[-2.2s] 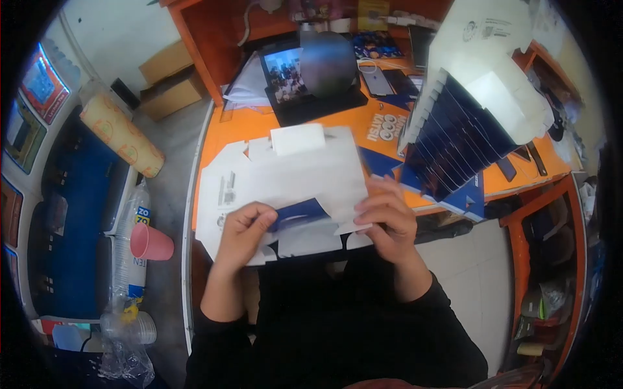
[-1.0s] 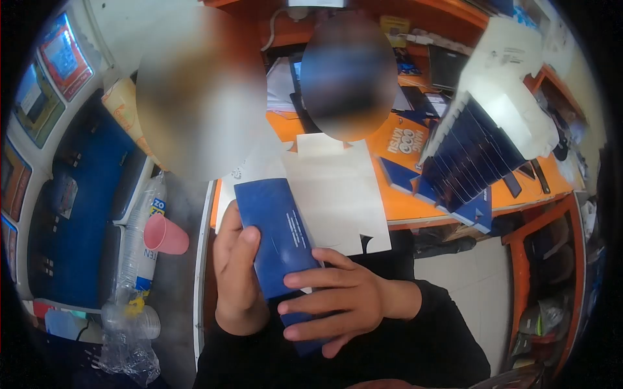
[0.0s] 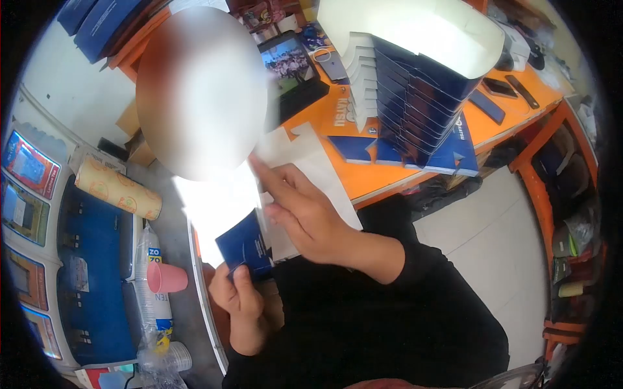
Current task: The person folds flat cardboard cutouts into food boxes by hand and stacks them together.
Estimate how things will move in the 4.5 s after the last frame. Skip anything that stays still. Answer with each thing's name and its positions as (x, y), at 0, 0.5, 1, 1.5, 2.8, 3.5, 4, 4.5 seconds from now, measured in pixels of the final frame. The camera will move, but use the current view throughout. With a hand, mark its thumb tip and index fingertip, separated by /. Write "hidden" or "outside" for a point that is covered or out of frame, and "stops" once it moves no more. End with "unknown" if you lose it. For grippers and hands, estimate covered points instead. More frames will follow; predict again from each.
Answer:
blue and orange cardboard food box: (222, 199) (228, 211) (214, 221) (232, 235) (245, 210) (157, 164) outside hidden
left hand: (239, 269)/(237, 253) (274, 261)/(264, 251) (274, 242)/(267, 238) (163, 258)/(152, 244) (271, 295)/(198, 236) (150, 256)/(114, 203) unknown
right hand: (274, 206)/(255, 156) (265, 240)/(257, 239) (253, 238)/(263, 186) (279, 217)/(280, 157) (289, 179)/(289, 155) (185, 222)/(187, 70) unknown

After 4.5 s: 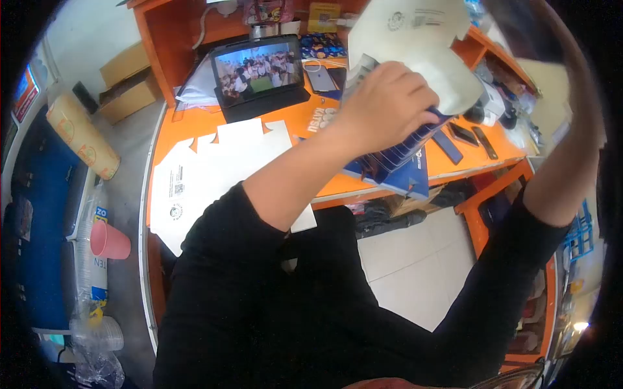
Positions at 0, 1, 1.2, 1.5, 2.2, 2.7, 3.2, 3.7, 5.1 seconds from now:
blue and orange cardboard food box: (524, 29) (421, 42) (422, 46) (423, 54) stops
blue and orange cardboard food box: (224, 175) (224, 175) (224, 175) (224, 175) (222, 179) (223, 181) (219, 175) (195, 170) (211, 185)
left hand: (432, 120)/(430, 103) (422, 112)/(424, 110) (419, 118)/(424, 113) (326, 210)/(328, 175) (237, 198)/(235, 202) (216, 208)/(221, 213) (215, 227)/(223, 225) (128, 244)/(147, 188) (240, 246)/(232, 231)

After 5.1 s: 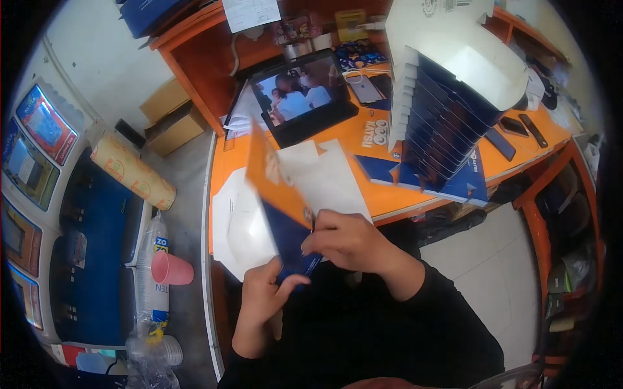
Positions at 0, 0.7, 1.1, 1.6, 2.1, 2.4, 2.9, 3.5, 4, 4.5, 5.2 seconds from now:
blue and orange cardboard food box: (273, 219) (249, 236) (255, 242) (281, 220) (236, 226) (214, 236) outside (472, 16) (468, 32) (464, 42) (464, 42)
left hand: (305, 273)/(296, 258) (263, 256)/(246, 239) (204, 242)/(192, 229) (241, 239)/(215, 214) (228, 305)/(189, 256) (224, 318)/(169, 263) (316, 59)/(133, 23) (489, 120)/(484, 106) (481, 115)/(483, 107) (391, 226)/(399, 182) (302, 258)/(300, 244)
right hand: (313, 246)/(304, 239) (303, 247)/(319, 193) (307, 249)/(319, 185) (317, 223)/(329, 185) (307, 303)/(300, 183) (283, 293)/(252, 185) (240, 46)/outside (503, 41)/(504, 43) (480, 68)/(487, 89) (501, 212)/(491, 175) (402, 217)/(391, 211)

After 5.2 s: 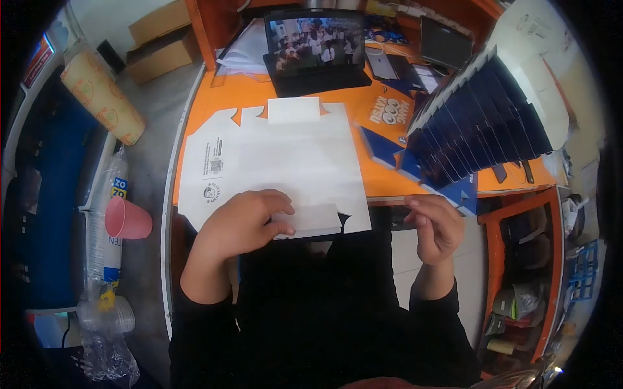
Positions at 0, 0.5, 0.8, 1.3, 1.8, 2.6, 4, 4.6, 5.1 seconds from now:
blue and orange cardboard food box: (277, 167) (279, 171) (290, 168) (301, 168) (287, 166) (258, 242) (310, 180) (308, 170) (318, 162)
left hand: (289, 230)/(288, 212) (290, 215)/(295, 211) (299, 215)/(291, 210) (277, 204)/(274, 198) (269, 206)/(275, 205) (180, 246)/(197, 187) (282, 237)/(276, 226) (278, 233)/(269, 228) (266, 218)/(263, 213)
right hand: (417, 212)/(410, 203) (403, 222)/(395, 214) (414, 222)/(406, 214) (370, 212)/(380, 183) (293, 223)/(290, 213) (310, 361)/(271, 340) (308, 216)/(307, 206) (313, 231)/(330, 211) (323, 192)/(320, 177)

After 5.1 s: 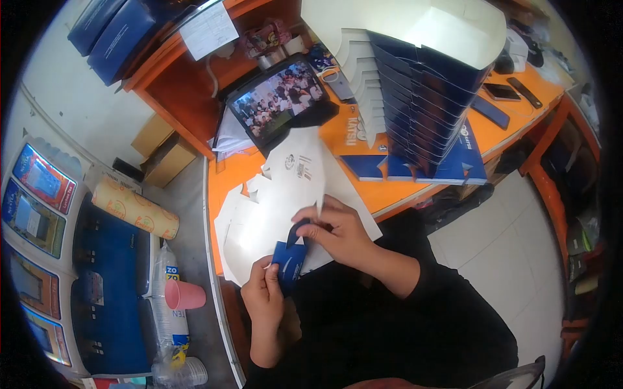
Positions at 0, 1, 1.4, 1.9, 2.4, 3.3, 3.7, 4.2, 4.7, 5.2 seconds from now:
blue and orange cardboard food box: (277, 214) (208, 245) (224, 259) (263, 261) (279, 226) (220, 232) (141, 163) hidden outside outside
left hand: (275, 265)/(274, 262) (271, 261)/(261, 255) (279, 247)/(265, 234) (229, 246)/(220, 236) (235, 246)/(222, 232) (234, 316)/(173, 270) (242, 267)/(133, 228) (460, 109)/(457, 48) (469, 87)/(455, 76) (461, 86)/(452, 81)
right hand: (303, 232)/(294, 221) (280, 255)/(273, 217) (281, 250)/(284, 187) (300, 238)/(299, 166) (303, 212)/(308, 170) (280, 297)/(267, 188) (257, 327)/(197, 282) unknown

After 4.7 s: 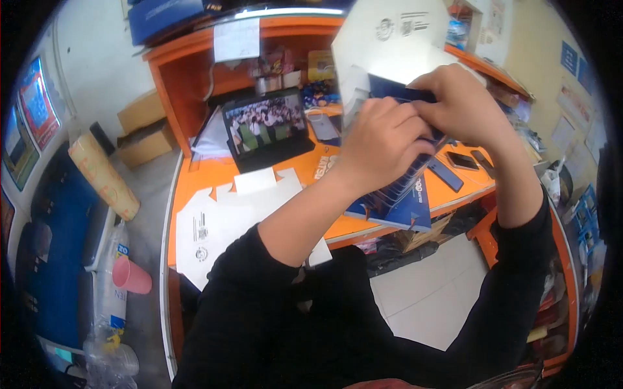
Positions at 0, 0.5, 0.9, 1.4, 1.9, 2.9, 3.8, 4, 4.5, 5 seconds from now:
blue and orange cardboard food box: (414, 66) (411, 73) (419, 69) (416, 89) (416, 89) hidden hidden hidden hidden hidden
blue and orange cardboard food box: (238, 219) (238, 219) (238, 219) (238, 219) (238, 219) (260, 198) (263, 184) stops
left hand: (428, 146)/(419, 138) (423, 145)/(417, 141) (429, 133)/(423, 126) (408, 192)/(406, 163) (274, 280)/(275, 255) (255, 249)/(255, 251) (244, 239)/(248, 245) (247, 246)/(250, 247) stops
right hand: (421, 104)/(416, 90) (434, 70)/(426, 70) (439, 60)/(440, 68) (474, 67)/(463, 56) (407, 317)/(378, 293) (298, 238)/(295, 230) (311, 242)/(303, 231) (299, 238)/(294, 231) stops

